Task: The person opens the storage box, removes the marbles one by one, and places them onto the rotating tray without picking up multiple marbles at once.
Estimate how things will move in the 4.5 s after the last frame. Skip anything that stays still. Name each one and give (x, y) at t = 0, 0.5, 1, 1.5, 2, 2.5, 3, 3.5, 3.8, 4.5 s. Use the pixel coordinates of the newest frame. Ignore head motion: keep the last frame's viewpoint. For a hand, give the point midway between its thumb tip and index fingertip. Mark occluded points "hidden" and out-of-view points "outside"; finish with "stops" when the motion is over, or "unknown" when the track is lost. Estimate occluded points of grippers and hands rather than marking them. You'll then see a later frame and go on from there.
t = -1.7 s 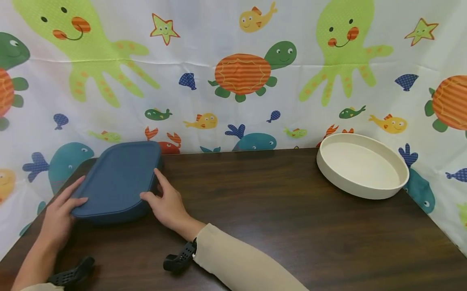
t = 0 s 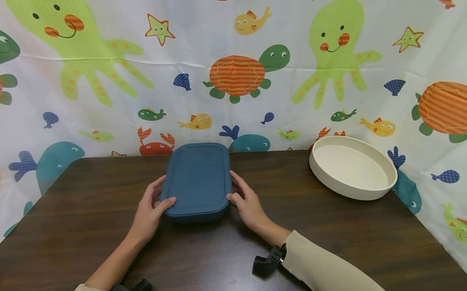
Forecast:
blue storage box: (198, 197) (227, 195) (240, 194) (242, 195) (242, 195) (243, 195) (243, 187) (239, 181) stops
blue box lid: (197, 178) (227, 176) (239, 176) (241, 176) (240, 175) (240, 175) (228, 156) (210, 146) (194, 158) (188, 171)
left hand: (158, 184) (189, 181) (202, 181) (220, 185) (231, 196) (231, 194) (215, 177) (186, 172) (170, 179) (162, 183)
right hand: (215, 181) (244, 178) (253, 180) (248, 187) (248, 188) (246, 187) (247, 186) (249, 182) stops

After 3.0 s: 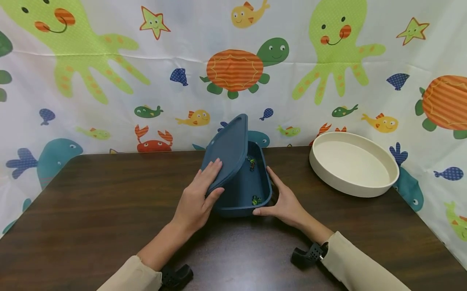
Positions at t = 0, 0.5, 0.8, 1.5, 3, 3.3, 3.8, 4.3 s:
blue box lid: (225, 154) (207, 144) (191, 156) (186, 169) (178, 182) (178, 184) (178, 185) (174, 186)
left hand: (213, 175) (183, 170) (166, 178) (159, 182) (145, 190) (146, 195) (147, 194) (176, 171)

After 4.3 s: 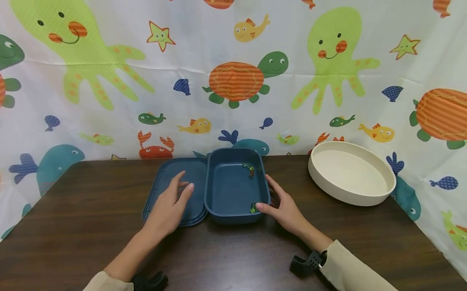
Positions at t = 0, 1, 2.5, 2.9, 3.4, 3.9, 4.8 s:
round cream rotating tray: (352, 172) (352, 172) (352, 172) (344, 173) (325, 175) (316, 180) (316, 180)
left hand: (177, 177) (197, 184) (196, 183) (195, 183) (191, 182) (189, 178) (185, 173)
right hand: (246, 187) (260, 183) (369, 185) (358, 187) (348, 180) (340, 180) (340, 179)

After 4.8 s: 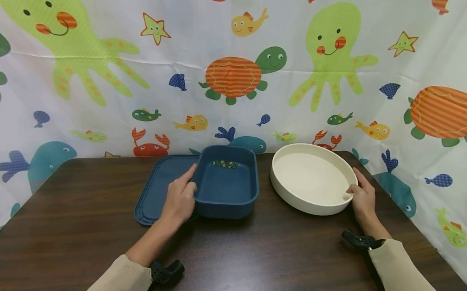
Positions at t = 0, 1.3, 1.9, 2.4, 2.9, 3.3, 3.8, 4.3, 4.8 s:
round cream rotating tray: (314, 178) (314, 178) (310, 182) (310, 182) (306, 184) stops
left hand: (181, 171) (181, 170) (182, 171) (183, 173) (184, 172) (185, 172) (190, 164) (217, 166) (228, 170)

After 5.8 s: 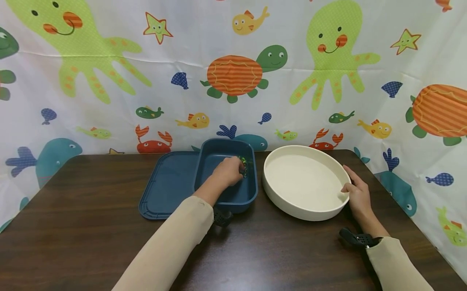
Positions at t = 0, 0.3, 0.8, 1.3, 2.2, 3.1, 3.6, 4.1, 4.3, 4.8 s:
small glass marble: hidden hidden hidden hidden (253, 165) (295, 172) (303, 182) (302, 187) stops
left hand: (229, 172) (230, 175) (231, 177) (230, 178) (239, 164) (279, 172) (286, 181) (285, 186) (285, 186) (277, 170)

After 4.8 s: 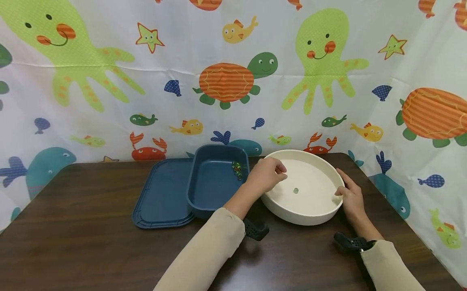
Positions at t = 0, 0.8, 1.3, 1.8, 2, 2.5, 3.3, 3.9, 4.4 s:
small glass marble: hidden hidden hidden hidden hidden hidden (249, 168) (281, 172) (289, 181)
left hand: (270, 174) (233, 166) (225, 172) (224, 177) (224, 179) (226, 180) (236, 168) (265, 172) (273, 180)

